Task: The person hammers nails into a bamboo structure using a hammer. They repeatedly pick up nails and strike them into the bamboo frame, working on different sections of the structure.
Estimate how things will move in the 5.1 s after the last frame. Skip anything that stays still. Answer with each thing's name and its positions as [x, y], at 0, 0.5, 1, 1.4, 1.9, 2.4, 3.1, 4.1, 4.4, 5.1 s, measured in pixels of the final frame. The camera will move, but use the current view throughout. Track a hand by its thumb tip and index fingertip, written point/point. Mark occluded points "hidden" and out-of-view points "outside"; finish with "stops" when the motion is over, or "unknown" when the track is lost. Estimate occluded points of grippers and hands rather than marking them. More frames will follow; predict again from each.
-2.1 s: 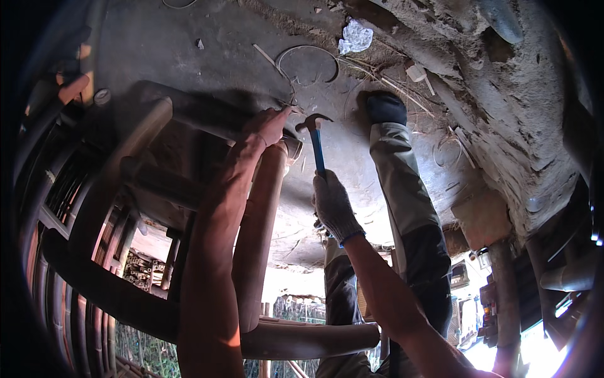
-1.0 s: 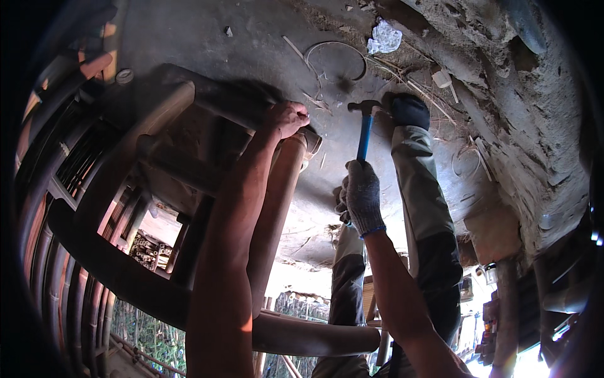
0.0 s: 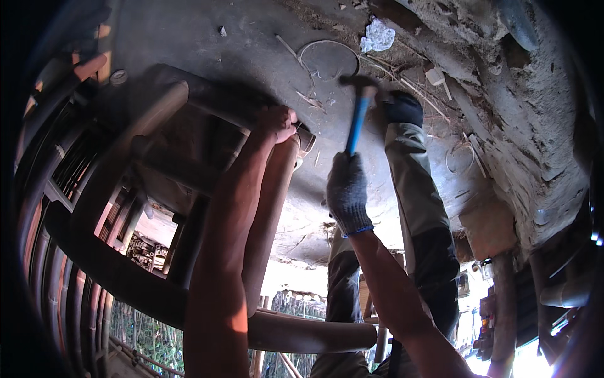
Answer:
claw hammer with blue handle: [358, 120] [332, 122] [318, 146] [324, 137] [374, 191] [370, 196] [364, 191] [339, 151] [323, 139] [371, 204]
left hand: [292, 125]/[286, 121] [295, 164]/[288, 152] [297, 160]/[295, 147] [299, 157]/[294, 146] [474, 67]/[455, 30] unknown
right hand: [337, 158]/[338, 166] [332, 153]/[337, 160] [318, 173]/[328, 179] [314, 165]/[321, 174] [370, 221]/[366, 237] [364, 230]/[360, 239] [356, 219]/[356, 231] [327, 180]/[328, 191] [322, 170]/[325, 170] [368, 237]/[374, 234]

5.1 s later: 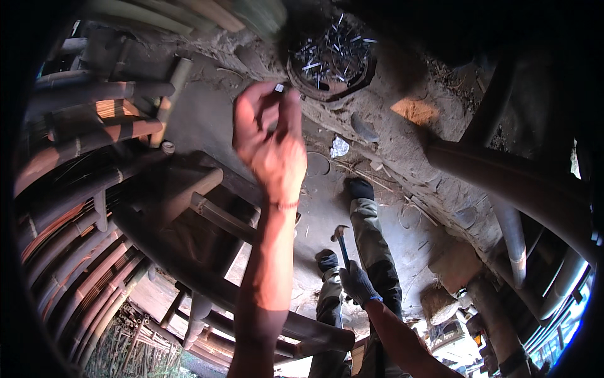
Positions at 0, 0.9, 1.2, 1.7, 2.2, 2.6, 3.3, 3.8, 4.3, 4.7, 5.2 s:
claw hammer with blue handle: [343, 248] [351, 240] [349, 234] [322, 216] [313, 216] [309, 208] [321, 199] [307, 213] [330, 197] [305, 220] [307, 217]
small metal nail: hidden hidden [284, 134] [286, 204] [290, 209] [293, 209] [292, 209] hidden hidden hidden hidden
left hand: [292, 93]/[274, 83] outside [271, 129]/[277, 128] [287, 202]/[284, 201] [291, 209]/[286, 209] [291, 210]/[288, 210] [290, 212]/[285, 207] [288, 239]/[271, 224] [287, 240]/[277, 222] [285, 238]/[282, 224] [291, 233]/[285, 225]
right hand: [342, 268]/[348, 269] [349, 262]/[354, 262] [348, 255]/[350, 254] [318, 234]/[320, 239] [310, 233]/[313, 236] [310, 227]/[312, 221] [315, 223]/[316, 218] [311, 225]/[312, 225] [311, 223]/[315, 228] [308, 232]/[312, 236] [307, 234]/[313, 239]

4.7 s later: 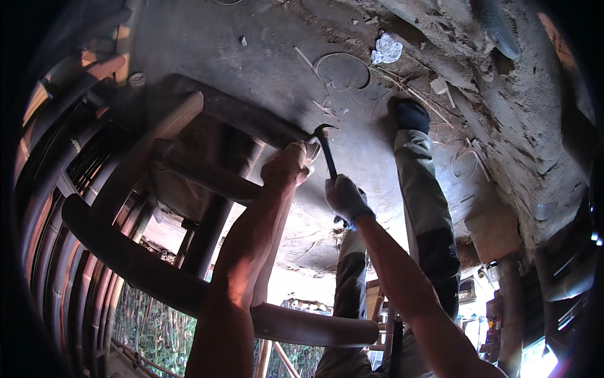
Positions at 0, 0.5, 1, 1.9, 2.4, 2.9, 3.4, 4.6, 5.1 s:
claw hammer with blue handle: [327, 154] [329, 148] [344, 193] [161, 318] [435, 292] [403, 311] [429, 278] [139, 242] [141, 245]
left hand: [299, 176]/[294, 156] [307, 170]/[298, 158] [179, 265]/[150, 265] [210, 240]/[174, 253] [185, 258]/[157, 262] unknown
right hand: [331, 171]/[337, 176] [330, 174]/[338, 179] [364, 257]/[368, 244] [184, 343]/[188, 336] [416, 333]/[424, 329] [393, 345]/[396, 347] [410, 315]/[409, 315] [151, 292]/[154, 279] [152, 284]/[159, 282]

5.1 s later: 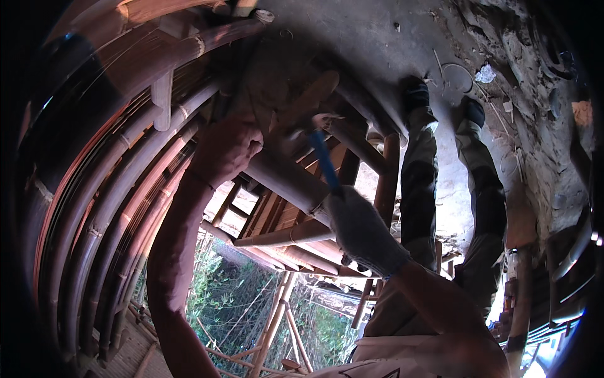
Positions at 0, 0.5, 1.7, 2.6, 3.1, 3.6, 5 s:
claw hammer with blue handle: [323, 159] [369, 157] [366, 156] [383, 137] [352, 146] [336, 150] [427, 146]
small metal nail: [261, 145] [270, 150] [276, 151] [278, 139] [281, 147] [281, 150] hidden
left hand: [260, 146]/[256, 143] [266, 150]/[264, 148] [274, 162]/[273, 162] [275, 142]/[271, 135] [280, 150]/[276, 147] [279, 151]/[276, 147] [262, 130]/[257, 134]
right hand: [331, 201]/[333, 201] [360, 203]/[358, 208] [360, 193]/[362, 204] [368, 190]/[372, 182] [352, 192]/[352, 197] [345, 212]/[342, 198] [352, 202]/[353, 209]

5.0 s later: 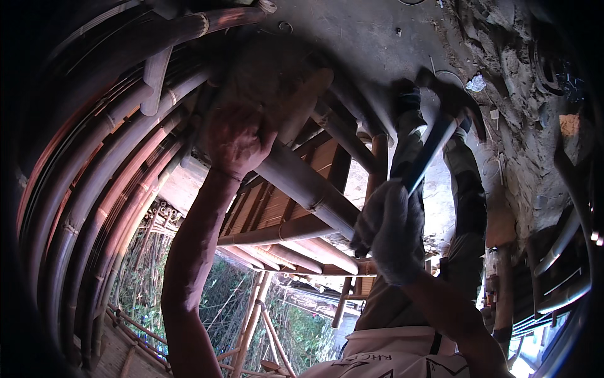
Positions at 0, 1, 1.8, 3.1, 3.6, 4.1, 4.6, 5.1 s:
claw hammer with blue handle: [434, 144] [400, 157] [358, 139] [463, 232] [469, 226] [471, 220] [453, 203] [370, 167]
small metal nail: hidden hidden hidden hidden hidden hidden [279, 97] [261, 135]
right hand: [360, 196]/[360, 203] [373, 191]/[368, 214] [349, 191]/[358, 201] [450, 255]/[451, 263] [456, 250]/[458, 256] [452, 246]/[453, 256] [441, 237]/[443, 244] [364, 220]/[368, 220]

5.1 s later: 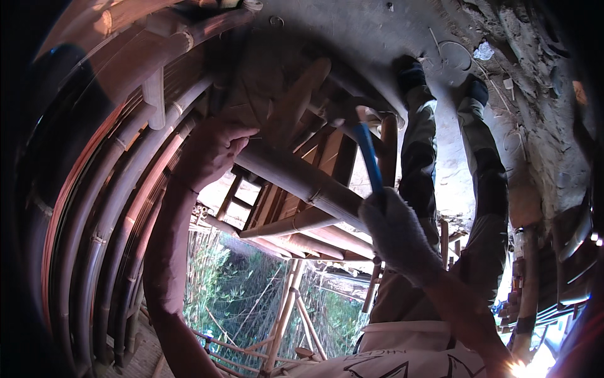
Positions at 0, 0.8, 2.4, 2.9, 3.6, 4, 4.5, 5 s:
claw hammer with blue handle: [368, 153] [314, 157] [322, 142] [388, 107] [437, 112] [309, 165] [351, 120] [394, 170]
small metal nail: [258, 133] [259, 137] [269, 137] hidden hidden hidden hidden hidden
left hand: [248, 135]/[254, 129] [256, 138]/[251, 137] [266, 141]/[265, 139] [251, 128]/[249, 130] [249, 124]/[246, 127] [254, 123]/[252, 124] [245, 126]/[244, 126] [292, 104]/[285, 83]
right hand: [365, 208]/[371, 207] [316, 208]/[317, 203] [326, 207]/[333, 196] [345, 180]/[344, 186] [332, 193]/[338, 188] [332, 191]/[337, 196] [323, 186]/[333, 187] [391, 214]/[394, 223]

